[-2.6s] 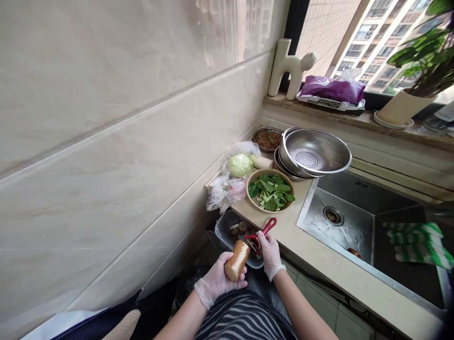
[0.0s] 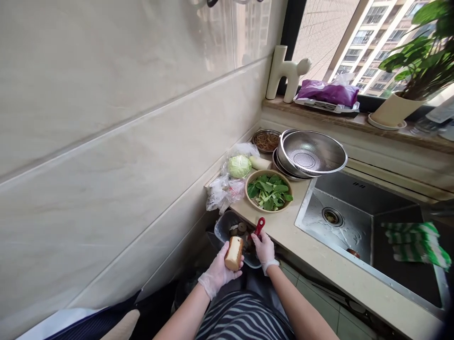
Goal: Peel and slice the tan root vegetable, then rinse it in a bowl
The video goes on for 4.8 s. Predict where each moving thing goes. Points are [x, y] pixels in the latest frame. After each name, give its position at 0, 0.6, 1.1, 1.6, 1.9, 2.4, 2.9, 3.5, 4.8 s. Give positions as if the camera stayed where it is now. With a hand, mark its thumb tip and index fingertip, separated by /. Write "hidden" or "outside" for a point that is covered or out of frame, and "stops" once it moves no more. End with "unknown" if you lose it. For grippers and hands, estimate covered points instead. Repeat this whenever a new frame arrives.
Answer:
tan root vegetable piece: [234, 253] [240, 251] [239, 257] [232, 251] [234, 248] [239, 255] [228, 250] [232, 241] [228, 248]
red vegetable peeler: [257, 233] [251, 240] [256, 234] [254, 233] [254, 233] [248, 237] [247, 226] [244, 235] [245, 225]
left hand: [230, 241]/[241, 250] [237, 239]/[245, 248] [234, 242]/[245, 250] [229, 240]/[238, 245] [230, 239]/[240, 246] [236, 240]/[243, 248] [222, 238]/[233, 245] [231, 231]/[238, 235] [224, 236]/[232, 238]
right hand: [253, 234]/[255, 234] [251, 235]/[251, 239] [252, 232]/[253, 237] [249, 235]/[250, 232] [253, 230]/[251, 230] [246, 233]/[247, 236] [244, 227]/[245, 226] [242, 231]/[242, 234] [243, 229]/[242, 226]

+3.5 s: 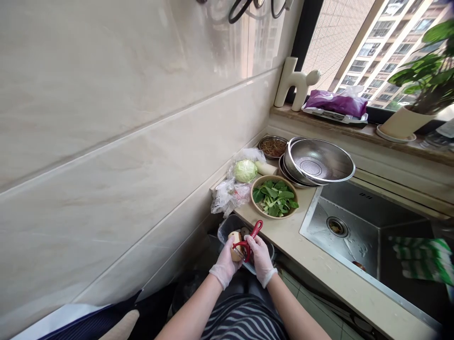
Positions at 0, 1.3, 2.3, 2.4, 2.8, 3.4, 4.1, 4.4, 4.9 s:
tan root vegetable piece: [236, 246] [232, 253] [234, 245] [234, 247] [228, 251] [232, 243] [231, 248] [234, 250] [229, 241]
red vegetable peeler: [249, 240] [250, 230] [245, 239] [245, 238] [252, 229] [246, 237] [253, 231] stops
left hand: [235, 236]/[242, 240] [228, 240]/[236, 243] [233, 232]/[240, 238] [233, 233]/[240, 239] [226, 236]/[236, 248] [231, 231]/[237, 237] [231, 235]/[238, 244] [235, 235]/[242, 245] [228, 230]/[234, 235]
right hand: [247, 236]/[247, 239] [247, 234]/[246, 232] [243, 233]/[243, 236] [244, 234]/[244, 236] [249, 226]/[250, 229] [245, 231]/[245, 235] [252, 225]/[251, 230] stops

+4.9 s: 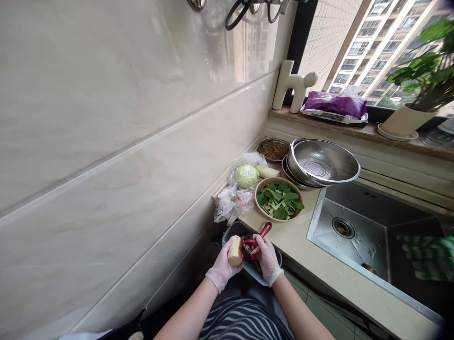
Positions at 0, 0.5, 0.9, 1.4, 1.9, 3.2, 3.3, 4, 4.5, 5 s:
tan root vegetable piece: [235, 251] [238, 252] [233, 260] [231, 251] [236, 251] [233, 257] [234, 255] [235, 263] [236, 253] [238, 259]
left hand: [233, 239]/[239, 244] [237, 240]/[243, 244] [233, 246]/[240, 253] [229, 240]/[237, 246] [234, 239]/[240, 244] [231, 243]/[241, 250] [233, 240]/[241, 247] [235, 245]/[244, 252] [236, 238]/[242, 244] [238, 241]/[243, 245]
right hand: [257, 236]/[255, 238] [251, 240]/[250, 242] [253, 232]/[252, 234] [249, 244]/[248, 244] [259, 239]/[258, 240] [258, 233]/[258, 236] [255, 235]/[253, 238] [254, 232]/[255, 236] [251, 237]/[250, 238] [249, 238]/[249, 243]

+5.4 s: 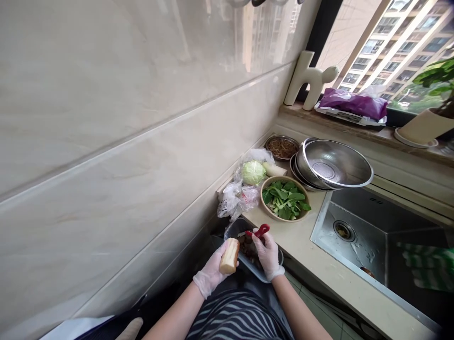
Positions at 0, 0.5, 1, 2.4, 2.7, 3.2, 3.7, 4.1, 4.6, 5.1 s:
tan root vegetable piece: [229, 256] [229, 248] [234, 250] [241, 244] [244, 250] [240, 256] [237, 242] [237, 242] [236, 236] [243, 241]
red vegetable peeler: [257, 234] [254, 232] [263, 237] [262, 240] [255, 240] [260, 233] [261, 234] [268, 242] [266, 247] [261, 243]
left hand: [229, 240]/[235, 244] [227, 235]/[235, 241] [232, 235]/[239, 240] [240, 230]/[249, 233] [243, 233]/[252, 240] [241, 239]/[250, 249] [234, 229]/[242, 235] [238, 229]/[241, 232] [235, 225]/[242, 233] [245, 228]/[252, 237]
right hand: [254, 235]/[254, 230] [250, 238]/[250, 235] [260, 237]/[260, 237] [263, 234]/[261, 234] [254, 236]/[252, 236] [259, 229]/[258, 230] [258, 236]/[258, 233] [263, 245]/[264, 239] [262, 245]/[260, 246] [264, 237]/[260, 241]

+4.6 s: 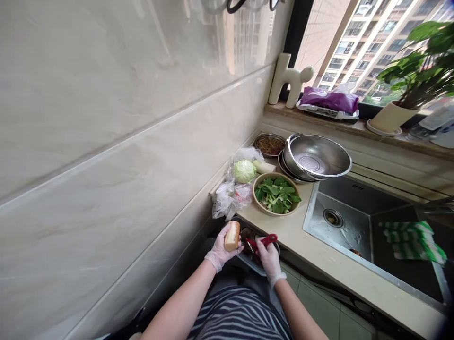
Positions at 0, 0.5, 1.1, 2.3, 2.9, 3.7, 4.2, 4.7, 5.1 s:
tan root vegetable piece: [232, 236] [240, 240] [238, 250] [239, 247] [236, 251] [230, 248] [240, 249] stops
red vegetable peeler: [262, 243] [257, 239] [258, 233] [257, 233] [257, 232] [267, 247] [380, 245] [354, 247] [300, 247]
left hand: [231, 225]/[238, 232] [240, 227]/[248, 235] [240, 233]/[250, 242] [238, 229]/[248, 243] [241, 250]/[243, 238] [234, 242]/[235, 244] [244, 242]/[246, 244] [246, 240]/[247, 242] [240, 238]/[247, 243]
right hand: [258, 241]/[256, 243] [259, 233]/[256, 237] [259, 226]/[257, 231] [259, 226]/[257, 230] [262, 224]/[260, 231] [265, 247]/[261, 244] [356, 251]/[355, 240] [347, 251]/[345, 249] [313, 243]/[300, 242]

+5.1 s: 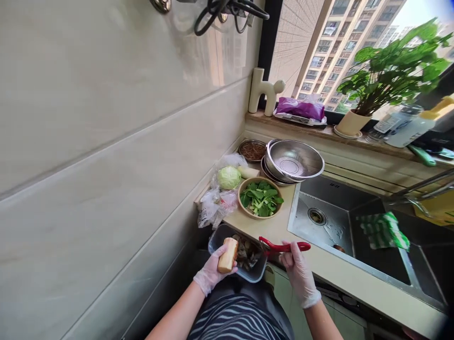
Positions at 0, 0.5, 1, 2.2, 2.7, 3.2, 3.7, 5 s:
tan root vegetable piece: [228, 255] [224, 250] [220, 256] [220, 249] [222, 243] [226, 242] [233, 253] [225, 260]
red vegetable peeler: [282, 247] [251, 243] [242, 243] [245, 241] [255, 241] [243, 253] [246, 254] [250, 241]
left hand: [227, 245]/[234, 249] [222, 240]/[231, 244] [222, 243]/[231, 253] [221, 237]/[230, 249] [222, 235]/[227, 235] [227, 247]/[224, 231] [224, 244]/[230, 241] [226, 272]/[229, 262]
right hand: [294, 242]/[283, 243] [259, 236]/[254, 237] [247, 233]/[243, 239] [251, 231]/[246, 237] [264, 232]/[260, 239] [250, 243]/[245, 250] [252, 242]/[248, 251] [253, 234]/[251, 243]

